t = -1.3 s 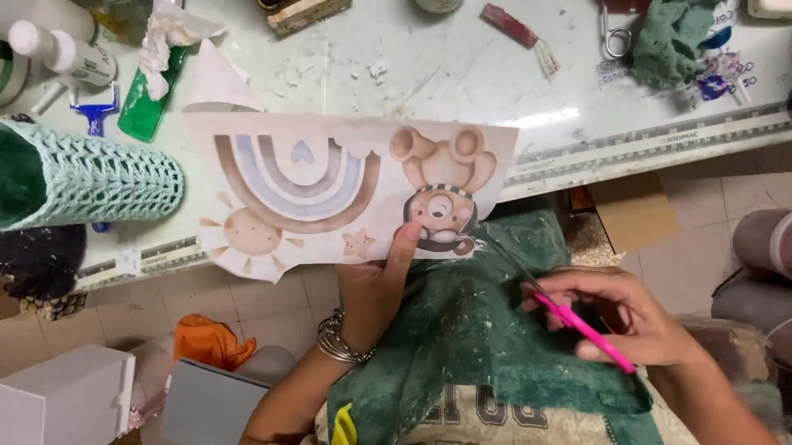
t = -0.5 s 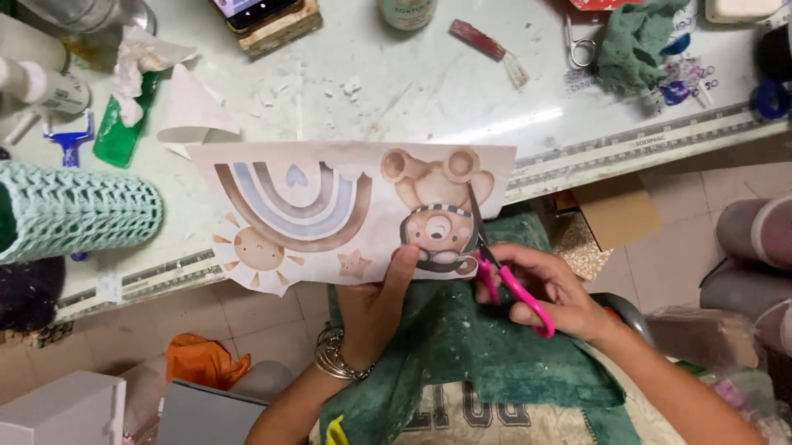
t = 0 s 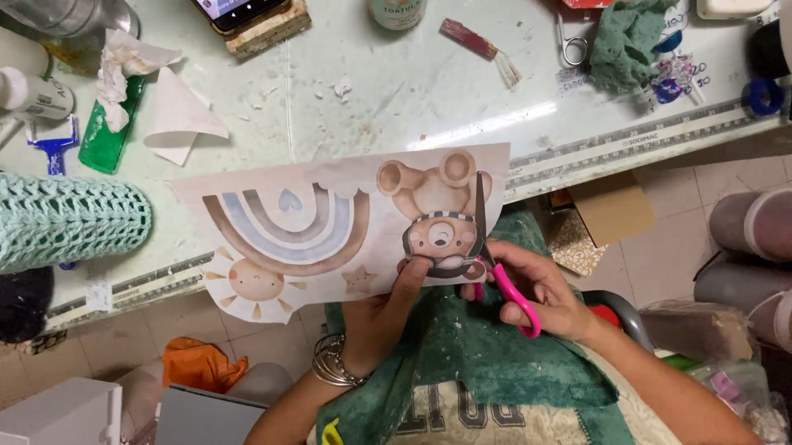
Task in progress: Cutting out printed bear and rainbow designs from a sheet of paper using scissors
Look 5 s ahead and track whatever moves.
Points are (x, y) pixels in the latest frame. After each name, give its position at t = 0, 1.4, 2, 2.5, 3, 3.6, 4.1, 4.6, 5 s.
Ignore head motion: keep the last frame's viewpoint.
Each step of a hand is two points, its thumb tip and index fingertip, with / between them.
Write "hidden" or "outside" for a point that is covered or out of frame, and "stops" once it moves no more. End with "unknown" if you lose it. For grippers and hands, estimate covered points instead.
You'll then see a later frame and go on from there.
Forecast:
paper sheet with bear and rainbow prints: (346, 231) (334, 232) (328, 232) (327, 232) (340, 219) (396, 230) (406, 217) (430, 220) (450, 199)
pink-handled scissors: (491, 266) (484, 265) (479, 264) (477, 264) (482, 260) (520, 251) (525, 236) (509, 240) (526, 231)
left hand: (421, 270)/(411, 236) (410, 258)/(399, 230) (403, 251)/(393, 225) (401, 253)/(390, 224) (395, 264)/(387, 243) (415, 276)/(391, 221) (426, 304)/(439, 291) (399, 205)/(403, 167) (495, 161)/(492, 148)
right hand: (503, 315)/(467, 263) (503, 315)/(466, 271) (494, 311)/(462, 269) (492, 311)/(462, 271) (495, 307)/(468, 263) (505, 297)/(482, 238) (512, 276)/(495, 228) (499, 270)/(489, 234) (516, 272)/(499, 237)

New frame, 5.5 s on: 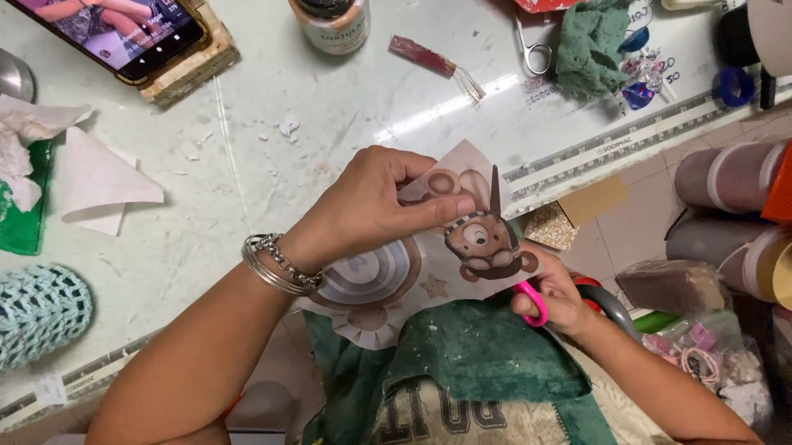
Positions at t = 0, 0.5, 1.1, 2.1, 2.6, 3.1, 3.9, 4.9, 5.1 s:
paper sheet with bear and rainbow prints: (418, 251) (410, 249) (413, 246) (403, 259) (400, 258) (400, 259) (415, 246) stops
pink-handled scissors: (511, 257) (508, 254) (515, 251) (519, 260) (517, 259) (516, 258) (501, 248) stops
left hand: (472, 203)/(451, 223) (475, 202)/(396, 205) (467, 225)/(438, 195) (456, 231)/(428, 223) (455, 230)/(426, 221) (454, 229)/(433, 221) (463, 200)/(451, 206) (461, 198)/(459, 199) (461, 198)/(452, 204)
right hand: (517, 302)/(478, 262) (515, 300)/(476, 251) (525, 295)/(488, 239) (555, 299)/(505, 255) (549, 296)/(502, 255) (547, 297)/(504, 251) (504, 294)/(483, 255) (485, 296)/(471, 261) (485, 295)/(468, 265)

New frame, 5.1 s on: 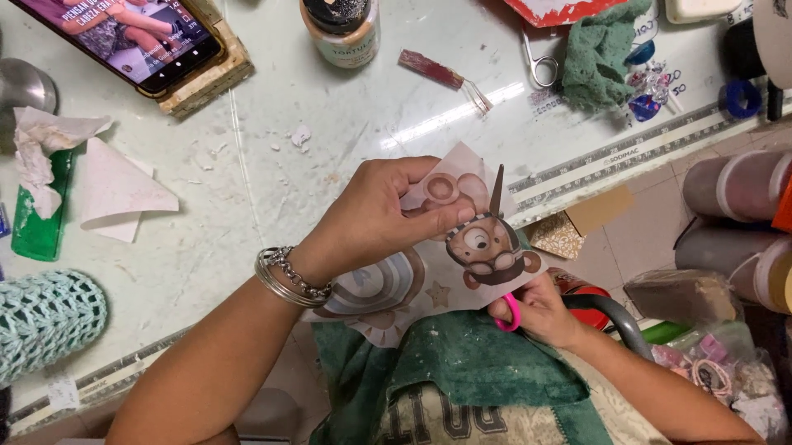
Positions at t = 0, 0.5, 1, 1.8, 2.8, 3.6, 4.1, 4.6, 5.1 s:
paper sheet with bear and rainbow prints: (423, 256) (423, 256) (422, 256) (417, 256) (414, 257) (410, 259) (408, 260) stops
pink-handled scissors: (501, 260) (500, 259) (502, 258) (505, 260) (511, 259) (514, 257) (522, 254) stops
left hand: (467, 209)/(458, 215) (466, 210)/(448, 218) (464, 211)/(449, 218) (466, 217)/(463, 218) (463, 219)/(445, 223) (463, 223)/(449, 225) (462, 225)/(454, 225) (463, 227)/(456, 226) (463, 232)/(467, 221)
right hand: (490, 305)/(474, 275) (492, 306)/(479, 272) (498, 304)/(486, 266) (506, 303)/(492, 277) (514, 303)/(497, 269) (532, 301)/(509, 256) (545, 300)/(518, 254) (547, 298)/(520, 250) (554, 301)/(524, 260)

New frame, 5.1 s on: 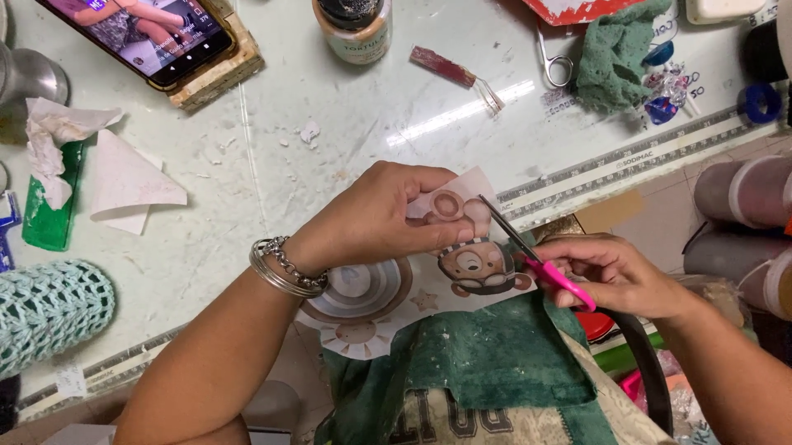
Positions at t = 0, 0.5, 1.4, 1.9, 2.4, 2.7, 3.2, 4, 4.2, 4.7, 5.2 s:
paper sheet with bear and rainbow prints: (413, 263) (409, 269) (381, 241) (359, 258) (383, 276) (388, 281) (395, 282) (390, 281) (381, 275) (380, 277) (369, 253)
pink-handled scissors: (533, 257) (538, 261) (518, 272) (497, 305) (511, 309) (517, 305) (518, 305) (516, 308) (515, 308) stops
left hand: (473, 233)/(476, 222) (471, 238)/(472, 226) (368, 231)/(370, 185) (406, 295)/(424, 273) (438, 313)/(421, 278) (445, 325)/(437, 296) (446, 325)/(438, 301) (438, 323)/(428, 290) (430, 326)/(413, 289) (429, 325)/(409, 287) (417, 317)/(387, 278)
right hand: (561, 305)/(533, 262) (566, 303)/(533, 259) (530, 317)/(508, 281) (502, 353)/(485, 307) (524, 372)/(493, 308) (523, 369)/(496, 302) (523, 369)/(496, 302) (522, 368)/(496, 308) (522, 369)/(497, 311) stops

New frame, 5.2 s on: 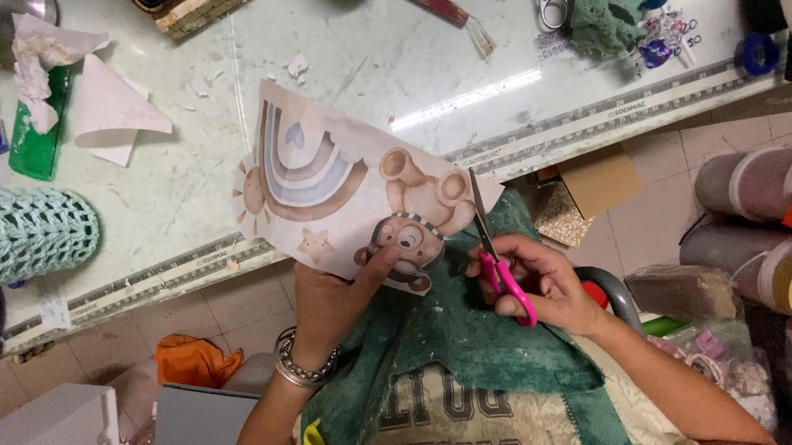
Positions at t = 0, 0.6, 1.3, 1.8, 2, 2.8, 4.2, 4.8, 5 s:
paper sheet with bear and rainbow prints: (353, 192) (352, 188) (348, 163) (349, 155) (346, 150) (348, 142) (347, 138) (353, 137) (353, 136)
pink-handled scissors: (493, 256) (492, 256) (485, 260) (483, 266) (481, 268) (479, 272) (472, 278) stops
left hand: (398, 257)/(370, 219) (391, 253)/(364, 224) (372, 240)/(347, 215) (360, 237)/(343, 225) (354, 234)/(339, 228) (349, 231)/(335, 227) (331, 216)/(316, 202) (329, 211)/(312, 195) (332, 210)/(314, 193)
right hand: (498, 309)/(479, 260) (496, 309)/(478, 261) (492, 312)/(472, 271) (493, 317)/(472, 276) (493, 319)/(470, 279) (494, 322)/(470, 281) (487, 324)/(462, 286) stops

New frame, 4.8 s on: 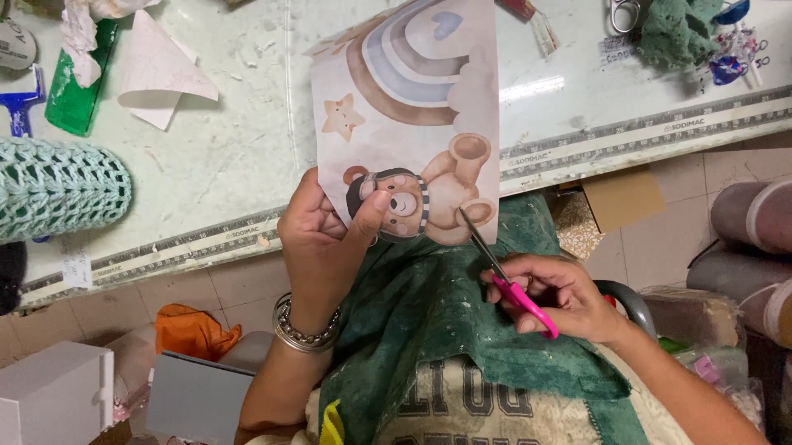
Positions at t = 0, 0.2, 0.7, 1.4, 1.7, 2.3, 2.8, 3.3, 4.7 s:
paper sheet with bear and rainbow prints: (406, 124) (406, 122) (405, 148) (409, 175) (416, 190) (409, 179) (394, 169) (401, 169) (388, 156)
pink-handled scissors: (505, 279) (505, 279) (520, 260) (537, 254) (540, 254) (541, 274) (527, 285) (528, 283) (554, 294)
left hand: (372, 197)/(356, 179) (376, 196)/(358, 177) (427, 227)/(401, 188) (445, 238)/(406, 187) (447, 251)/(414, 199) (439, 235)/(406, 191) (425, 231)/(388, 180) (427, 228)/(388, 170) (422, 233)/(409, 206)
right hand: (518, 327)/(493, 283) (517, 326)/(492, 283) (527, 321)/(503, 264) (556, 325)/(507, 254) (551, 321)/(516, 262) (575, 333)/(516, 275) (553, 336)/(506, 286) (556, 334)/(506, 283) (572, 339)/(541, 284)

